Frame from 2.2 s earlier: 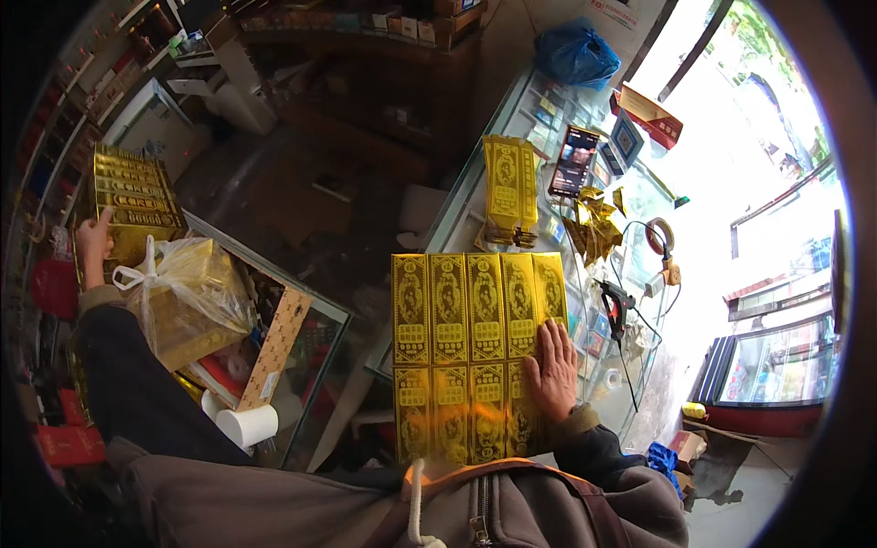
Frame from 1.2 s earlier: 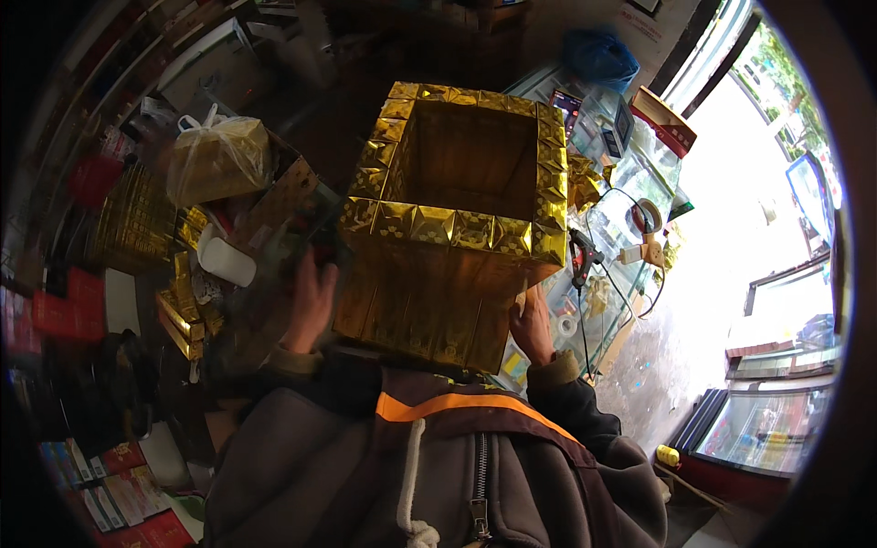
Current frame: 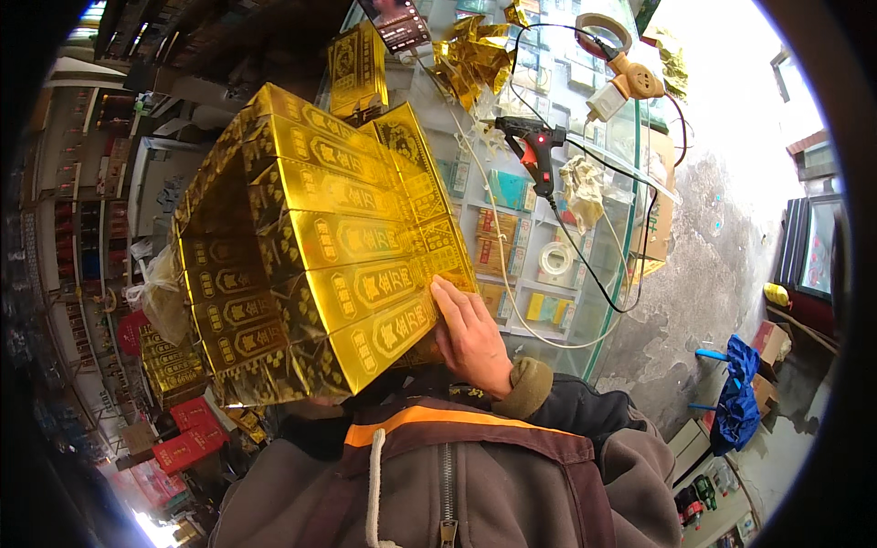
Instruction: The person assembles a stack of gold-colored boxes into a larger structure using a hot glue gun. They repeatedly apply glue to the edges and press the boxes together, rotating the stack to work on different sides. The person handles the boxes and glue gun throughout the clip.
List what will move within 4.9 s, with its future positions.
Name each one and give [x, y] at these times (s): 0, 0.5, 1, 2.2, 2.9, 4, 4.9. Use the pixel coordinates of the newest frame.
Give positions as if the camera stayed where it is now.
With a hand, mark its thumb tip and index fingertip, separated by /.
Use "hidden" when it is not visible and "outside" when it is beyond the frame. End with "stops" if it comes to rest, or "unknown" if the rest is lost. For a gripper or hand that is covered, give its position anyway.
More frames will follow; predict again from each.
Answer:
open gold foil box structure: [302, 247] [297, 255] [312, 245] [315, 246] [316, 241] [313, 248] [330, 241]
left hand: [306, 357]/[293, 345] [316, 357]/[302, 345] [336, 352]/[322, 339] [316, 351]/[313, 334] [325, 347]/[312, 337] [331, 350]/[313, 339] [342, 350]/[337, 339]
right hand: [444, 328]/[437, 284] [447, 329]/[435, 288] [458, 324]/[446, 287] [461, 323]/[454, 301] unknown

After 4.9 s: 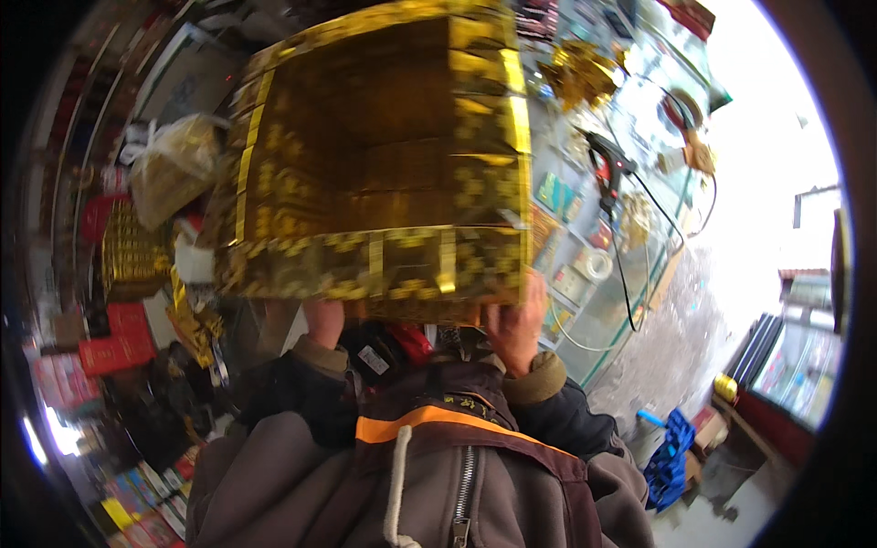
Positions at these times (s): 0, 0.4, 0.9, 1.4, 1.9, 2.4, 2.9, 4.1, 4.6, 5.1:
open gold foil box structure: [381, 164] [458, 145] [452, 157] [392, 163] [395, 168] [428, 167] [443, 164] [396, 164] [393, 164] [413, 151]
left hand: [333, 285]/[331, 272] [358, 285]/[349, 257] [375, 285]/[356, 251] [379, 290]/[362, 253] [376, 292]/[356, 253] [370, 288]/[355, 255] [371, 287]/[357, 256] [383, 285]/[361, 249] [387, 288]/[364, 251] [376, 282]/[358, 252]
right hand: [498, 292]/[504, 272] [533, 281]/[545, 256] [534, 290]/[551, 266] unknown

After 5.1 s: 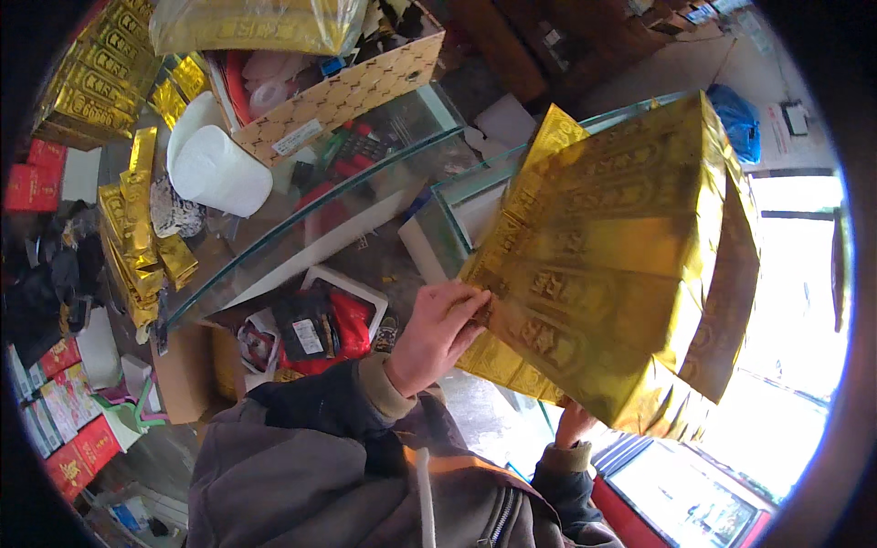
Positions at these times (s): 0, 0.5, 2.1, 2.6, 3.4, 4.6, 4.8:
open gold foil box structure: [623, 260] [621, 250] [682, 301] [738, 344] [733, 334] stops
left hand: [471, 330]/[487, 297] [422, 297]/[445, 257] [746, 292]/[755, 218] [650, 446]/[741, 338] [649, 435]/[738, 349] stops

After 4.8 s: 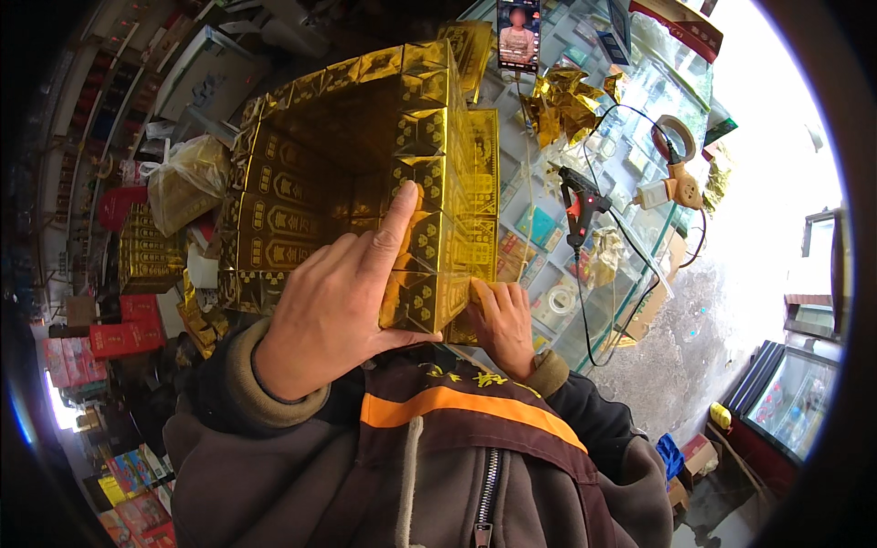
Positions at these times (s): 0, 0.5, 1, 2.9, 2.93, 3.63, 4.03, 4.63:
open gold foil box structure: [349, 181] [359, 181] [385, 187] [357, 167] [356, 166] [390, 188] [418, 178] [390, 178]
black hot glue gun: [581, 201] [581, 201] [581, 201] [584, 202] [584, 200] [606, 199] [619, 221] [525, 159]
left hand: [437, 341]/[409, 181] [437, 347]/[401, 174] [490, 104]/[418, 18] [456, 105]/[425, 47] [457, 105]/[425, 46] [433, 105]/[410, 43] [422, 115]/[410, 48] [433, 117]/[437, 45]
right hand: [474, 308]/[475, 281] [471, 308]/[475, 281] [568, 251]/[578, 239] [576, 222]/[591, 224] [577, 218]/[595, 222] [595, 224]/[595, 225] [599, 251]/[610, 227] [514, 172]/[511, 178]

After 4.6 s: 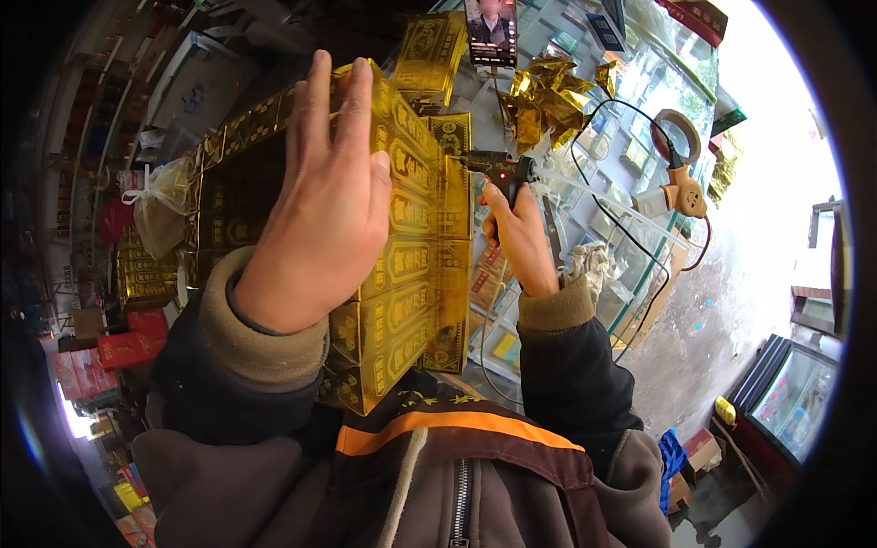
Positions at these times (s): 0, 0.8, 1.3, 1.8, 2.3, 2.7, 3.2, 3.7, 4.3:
open gold foil box structure: [322, 233] [317, 231] [313, 222] [315, 209] [317, 210] [320, 209] [318, 211] [317, 213] hidden
black hot glue gun: [500, 171] [494, 174] [497, 175] [497, 186] [498, 195] [499, 208] [499, 234] [498, 266] [495, 300]
left hand: [366, 153]/[362, 64] [377, 151]/[364, 66] [394, 129]/[382, 53] [397, 108]/[385, 42] stops
right hand: [489, 186]/[488, 189] [481, 186]/[488, 191] [484, 189]/[491, 194] [484, 200]/[491, 203] [485, 214]/[494, 215] [488, 223]/[494, 221] [489, 257]/[499, 250] [489, 281]/[497, 272] [490, 321]/[502, 307]

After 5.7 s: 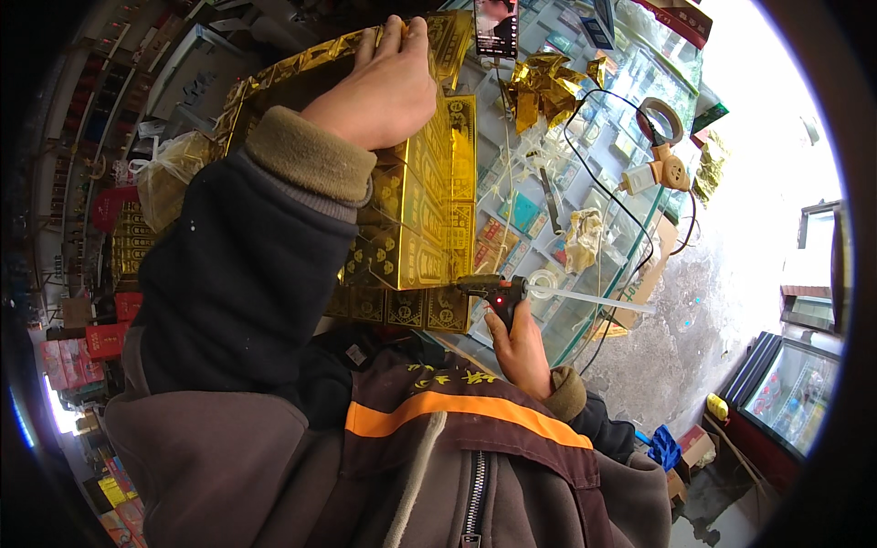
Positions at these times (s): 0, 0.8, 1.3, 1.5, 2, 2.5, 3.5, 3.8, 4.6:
open gold foil box structure: [345, 164] [339, 166] [327, 182] [331, 179] [327, 178] [322, 179] [335, 169] [343, 166] [343, 165]
black hot glue gun: [499, 292] [535, 294] [538, 272] [522, 268] [500, 265] [529, 244] [519, 232] [501, 226] [479, 287]
left hand: [422, 73]/[414, 21] [416, 80]/[406, 24] [425, 88]/[415, 28] [426, 89]/[418, 30] [428, 91]/[416, 41] [426, 91]/[413, 27] [415, 81]/[411, 25] stops
right hand: [491, 317]/[503, 291] [521, 318]/[537, 291] [536, 289]/[518, 297] [515, 281]/[487, 286] [493, 281]/[462, 281] [524, 260]/[501, 282] [508, 250]/[519, 268] [493, 248]/[505, 242] [474, 316]/[486, 288]

